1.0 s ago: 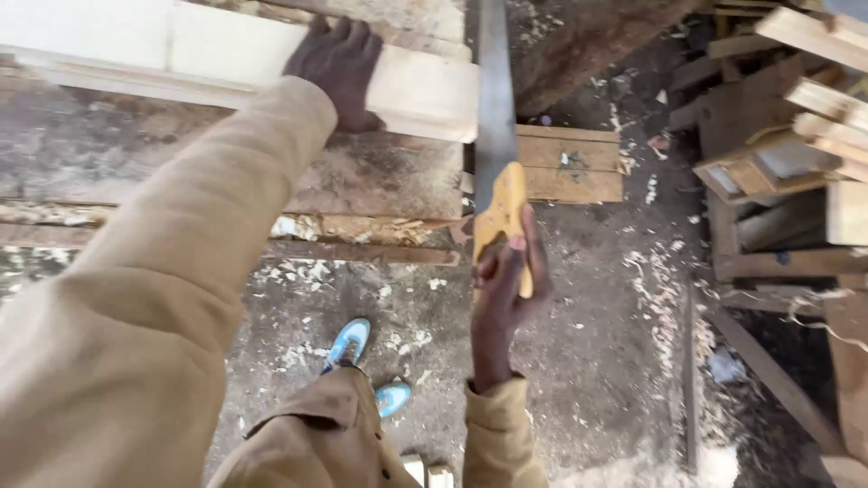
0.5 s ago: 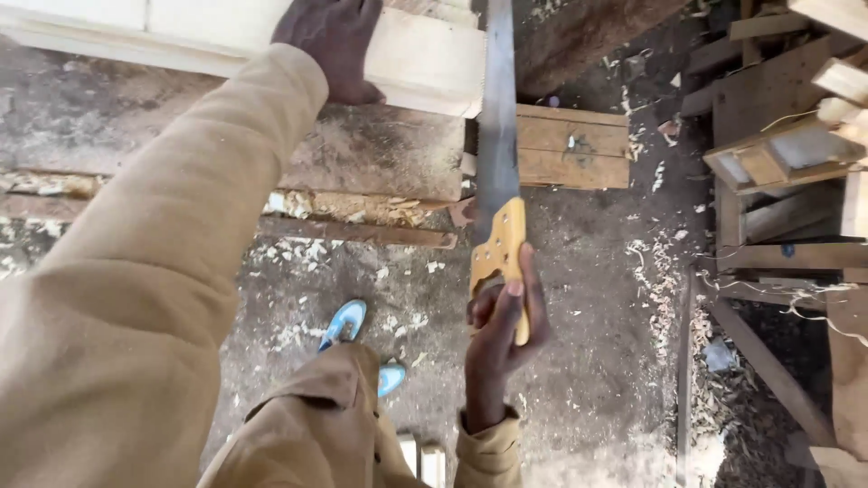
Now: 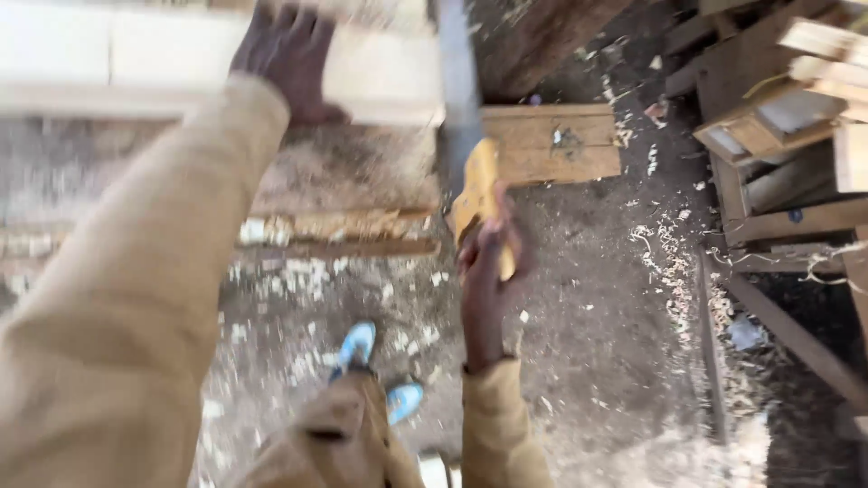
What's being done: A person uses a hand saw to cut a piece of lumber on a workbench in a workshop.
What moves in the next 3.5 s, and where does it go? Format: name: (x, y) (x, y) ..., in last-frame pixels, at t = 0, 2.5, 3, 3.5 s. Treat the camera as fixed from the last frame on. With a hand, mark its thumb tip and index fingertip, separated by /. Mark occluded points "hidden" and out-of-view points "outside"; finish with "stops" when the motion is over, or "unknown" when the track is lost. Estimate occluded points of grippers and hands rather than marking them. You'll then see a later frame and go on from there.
hand saw with yellow wooden handle: (464, 119) (459, 205) (460, 151) (438, 119)
pale grooved piece of lumber: hidden (193, 77) (181, 78) (171, 79)
right hand: (491, 226)/(492, 192) (475, 334)/(482, 309) (468, 253)/(479, 223) (458, 210)/(470, 177)

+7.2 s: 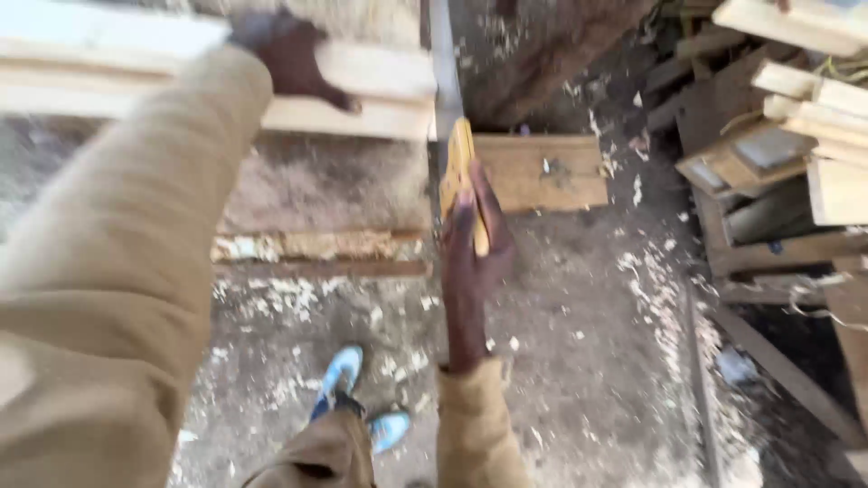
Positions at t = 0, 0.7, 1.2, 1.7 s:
hand saw with yellow wooden handle: (450, 106) (459, 57) (477, 47) (485, 57)
pale grooved piece of lumber: (190, 68) (172, 56) (196, 30) (212, 59)
left hand: (352, 98)/(329, 22) (375, 102)/(333, 27) (363, 110)/(372, 11) (348, 111)/(353, 11)
right hand: (465, 187)/(473, 158) (495, 149)/(504, 112) (497, 157)/(509, 127) (501, 156)/(509, 128)

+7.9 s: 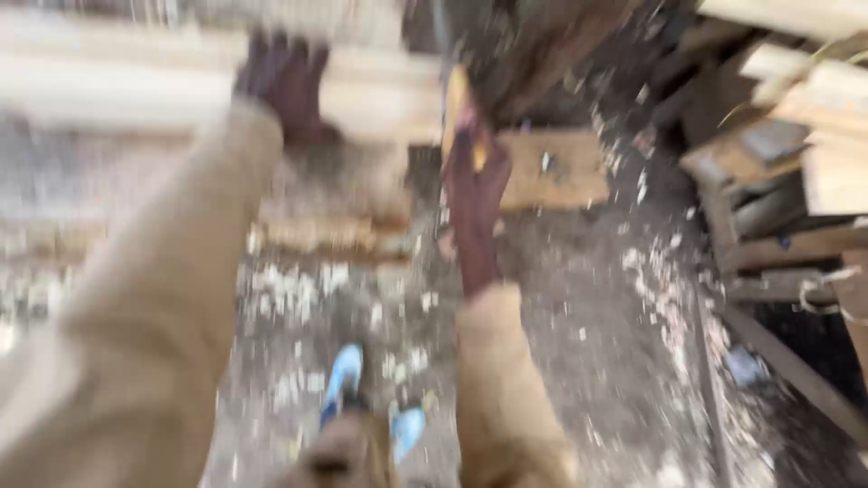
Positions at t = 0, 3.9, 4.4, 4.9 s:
hand saw with yellow wooden handle: (452, 70) (344, 48) (298, 86) (251, 124)
pale grooved piece of lumber: (203, 84) (171, 87) outside outside
left hand: (337, 123)/(316, 34) (272, 118)/(242, 28) outside/(7, 92) outside
right hand: (464, 121)/(460, 95) (371, 160)/(407, 142) unknown

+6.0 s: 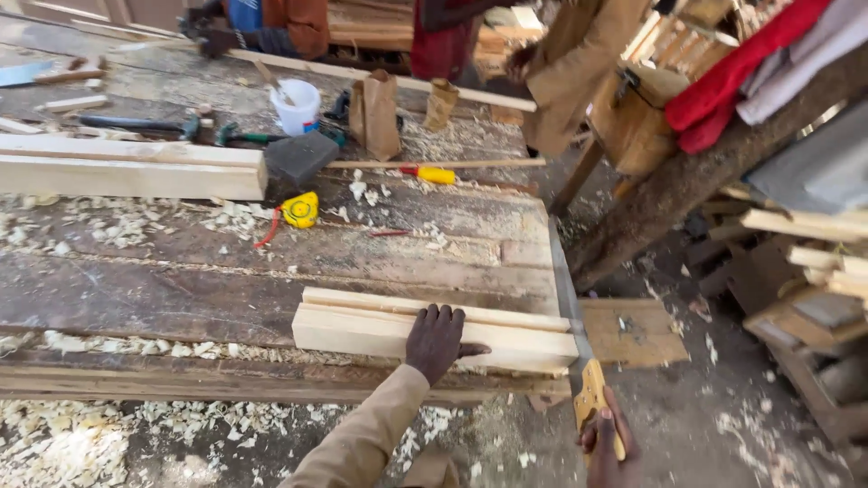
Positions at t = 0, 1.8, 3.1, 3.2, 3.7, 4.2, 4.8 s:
hand saw with yellow wooden handle: (576, 332) (643, 329) (650, 364) (657, 353) (667, 371) (664, 316) (667, 301)
pale grooved piece of lumber: (437, 333) (489, 258) (481, 264) (480, 266) (485, 265) stops
left hand: (490, 348)/(453, 319) (544, 291)/(536, 243) (541, 296)/(533, 250) (543, 295)/(535, 251) (550, 298)/(540, 251) stops
right hand: (611, 408)/(612, 393) (697, 411)/(687, 393) (707, 456)/(695, 436) (702, 418)/(689, 404) (721, 458)/(708, 438) (690, 375)/(682, 356) (692, 357)/(676, 339)

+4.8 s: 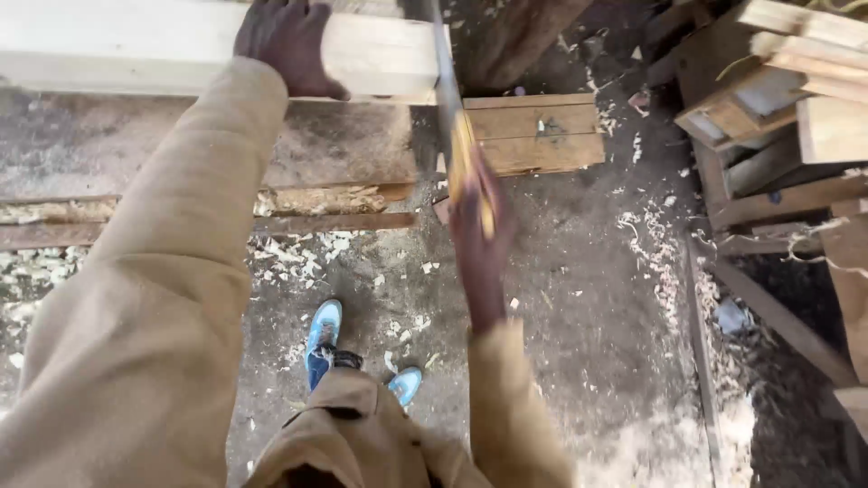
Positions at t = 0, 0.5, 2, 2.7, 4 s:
hand saw with yellow wooden handle: (452, 102) (462, 64) (454, 131) (441, 81) (456, 206)
pale grooved piece of lumber: (210, 49) (211, 80) (216, 55) (182, 46) (208, 54)
left hand: (345, 113)/(321, 30) (353, 107)/(333, 12) (352, 107)/(332, 19) (324, 99)/(318, 12) (335, 100)/(306, 16)
right hand: (470, 200)/(469, 168) (475, 94)/(458, 91) (460, 255)/(466, 225) (475, 206)/(479, 174) (479, 347)/(477, 316)

